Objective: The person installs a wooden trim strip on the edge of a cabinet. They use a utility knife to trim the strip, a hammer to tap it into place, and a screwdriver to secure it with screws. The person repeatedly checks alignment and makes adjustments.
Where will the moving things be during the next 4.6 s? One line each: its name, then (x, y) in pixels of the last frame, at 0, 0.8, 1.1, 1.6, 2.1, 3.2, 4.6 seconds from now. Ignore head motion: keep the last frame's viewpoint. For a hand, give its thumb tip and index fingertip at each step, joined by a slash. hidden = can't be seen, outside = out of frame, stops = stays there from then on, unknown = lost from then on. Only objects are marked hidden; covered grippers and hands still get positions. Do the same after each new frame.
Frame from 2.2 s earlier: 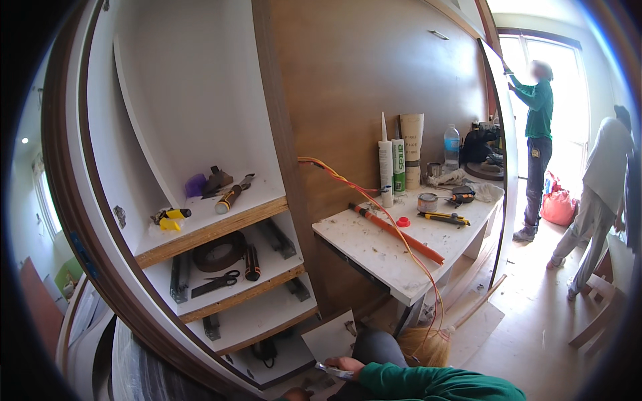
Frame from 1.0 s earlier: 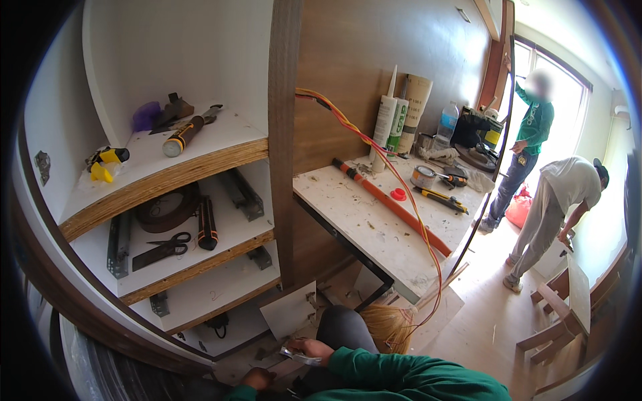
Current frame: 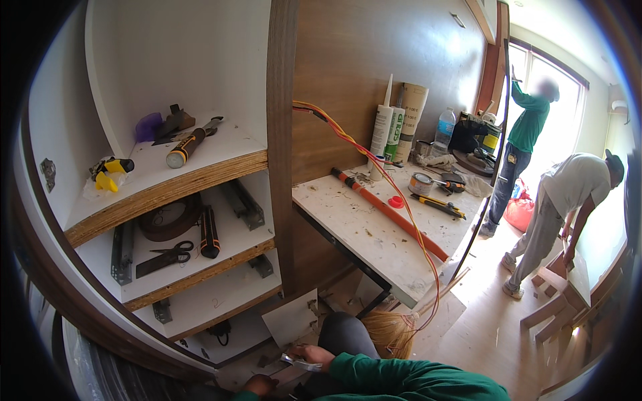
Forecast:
claw hammer with teal grip: (302, 364) (301, 364) (301, 363) (298, 354) (452, 131) outside (298, 338)
left hand: (271, 386)/(271, 383) (277, 378)/(272, 383) (278, 379)/(272, 385) (274, 374)/(278, 374) (275, 370)/(275, 375) (270, 370)/(270, 377) (266, 382)/(260, 382)
right hand: (293, 362)/(289, 356) (296, 362)/(288, 356) (295, 363)/(287, 356) (289, 362)/(285, 359) (457, 121)/(424, 115) outside (290, 342)/(295, 349)

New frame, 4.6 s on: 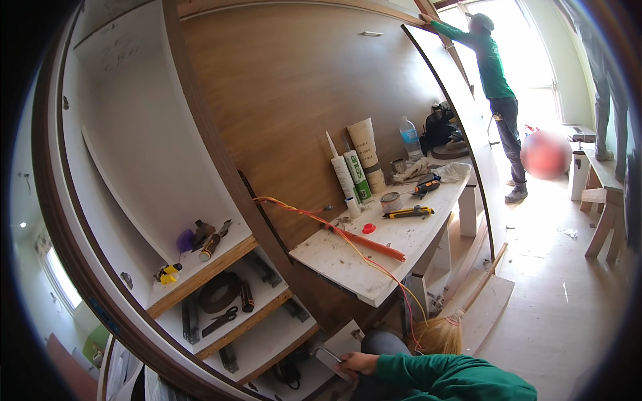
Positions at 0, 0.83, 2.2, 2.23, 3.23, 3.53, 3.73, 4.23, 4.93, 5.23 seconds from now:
claw hammer with teal grip: (339, 361) (350, 367) (351, 368) (351, 368) (353, 365) (354, 365) (339, 358) (353, 365) stops
left hand: outside outside outside outside outside (267, 367)/(266, 354) (221, 379)/(251, 366) (186, 340)/(188, 332) (163, 298)/(161, 297) (163, 298)/(161, 297)
right hand: (333, 366)/(338, 371) (341, 368)/(344, 373) (342, 369)/(347, 375) (342, 369)/(347, 375) (350, 366)/(352, 373) stops

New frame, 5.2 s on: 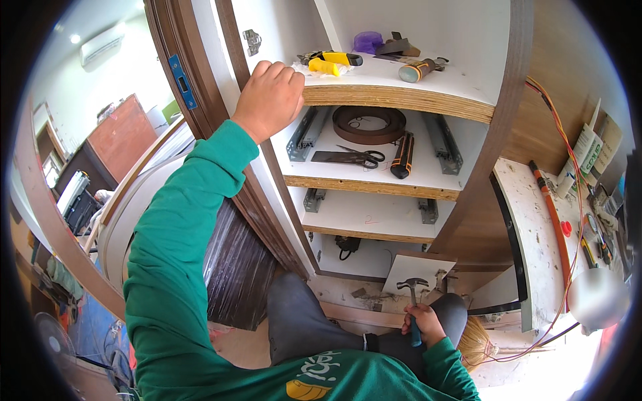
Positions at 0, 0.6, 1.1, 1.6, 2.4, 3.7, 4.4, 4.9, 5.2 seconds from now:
left hand: (296, 89)/(294, 86) (290, 88)/(292, 84) (276, 87)/(276, 85) (273, 91)/(273, 86) (276, 93)/(275, 89) (318, 176)/(317, 174) (293, 85)/(291, 85) (293, 86)/(287, 86) (303, 85)/(290, 85)
right hand: (408, 308)/(406, 311) (408, 307)/(406, 312) (398, 303)/(396, 310) (396, 306)/(393, 305) (399, 303)/(395, 306) (406, 307)/(404, 311) stops

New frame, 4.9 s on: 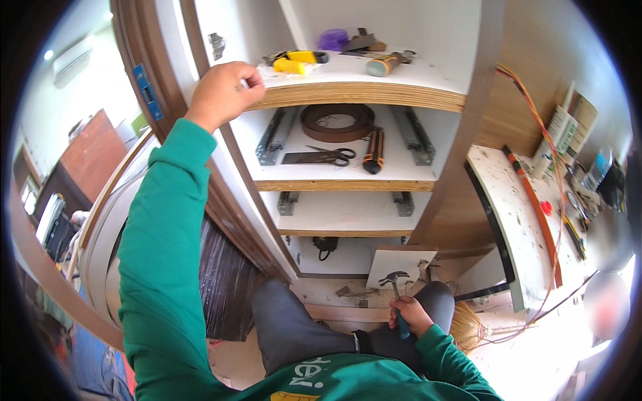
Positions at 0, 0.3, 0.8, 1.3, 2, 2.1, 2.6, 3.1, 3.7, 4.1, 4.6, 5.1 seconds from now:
claw hammer with teal grip: (398, 300) (397, 300) (396, 302) (406, 317) (401, 172) (394, 150) (395, 129) (393, 142) stops
flat metal MaxSell blade: (300, 158) (300, 158) (300, 158) (300, 158) (300, 158) (300, 158) (300, 158) (300, 158) (305, 149) (305, 144) (314, 137) (316, 152)
left hand: (258, 89)/(253, 89) (268, 86)/(256, 88) (442, 158)/(439, 116) (470, 194)/(442, 154) (337, 291)/(333, 287) (343, 298)/(337, 294) (345, 301)/(341, 297) (278, 220)/(260, 201) (238, 114)/(209, 83) (229, 149)/(223, 129) (243, 160)/(247, 150) (234, 218)/(248, 209)
right hand: (391, 302)/(391, 306) (389, 301)/(389, 307) (390, 301)/(389, 308) (399, 301)/(397, 307) (400, 190)/(405, 178) (395, 160)/(402, 151) (399, 135)/(405, 128) (318, 162)/(319, 150) (319, 161)/(315, 137) (311, 153)/(321, 129) (311, 148)/(330, 130) (301, 160)/(302, 157)

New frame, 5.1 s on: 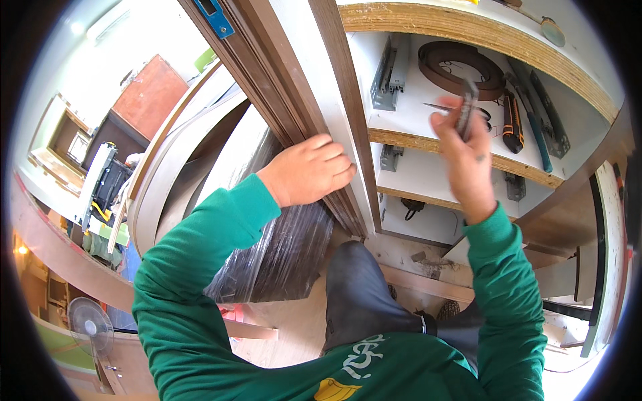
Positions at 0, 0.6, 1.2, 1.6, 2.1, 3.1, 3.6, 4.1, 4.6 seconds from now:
flat metal MaxSell blade: (466, 110) (388, 129) (382, 78) (389, 69) (396, 95) (362, 138) (400, 136) (378, 101) (371, 98)
left hand: (333, 174)/(355, 164) (323, 148)/(344, 135) (329, 145)/(347, 129) (331, 146)/(346, 131) (332, 146)/(347, 132) (357, 144)/(345, 153) (350, 163)/(337, 167) (352, 168)/(356, 165) (360, 176)/(352, 170)
right hand: (439, 114)/(437, 109) (370, 137)/(367, 130) (360, 92)/(352, 72) (369, 88)/(358, 72) (383, 115)/(369, 99) (358, 162)/(379, 124) (385, 150)/(396, 130) (371, 114)/(377, 88) (364, 109)/(369, 87)

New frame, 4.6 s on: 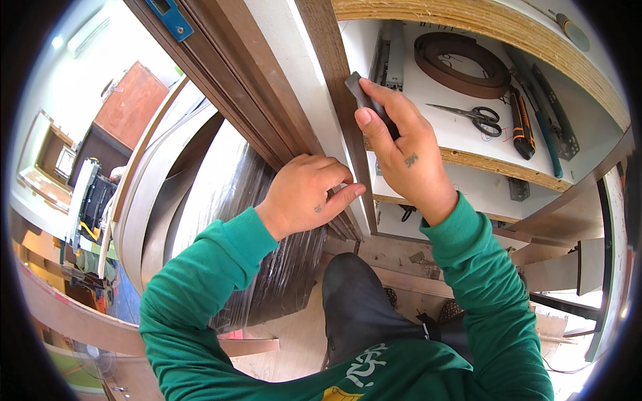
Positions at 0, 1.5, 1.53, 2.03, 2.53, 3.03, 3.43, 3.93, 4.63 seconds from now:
flat metal MaxSell blade: (370, 103) (368, 143) (369, 143) (369, 114) (370, 105) (369, 106) (370, 97) (370, 104) (364, 119)
right hand: (361, 116)/(365, 89) (350, 153)/(360, 107) (350, 153)/(359, 107) (363, 132)/(374, 102) (360, 122)/(367, 102) (362, 116)/(368, 97) (362, 112)/(367, 94) (360, 120)/(370, 95) (348, 139)/(365, 95)

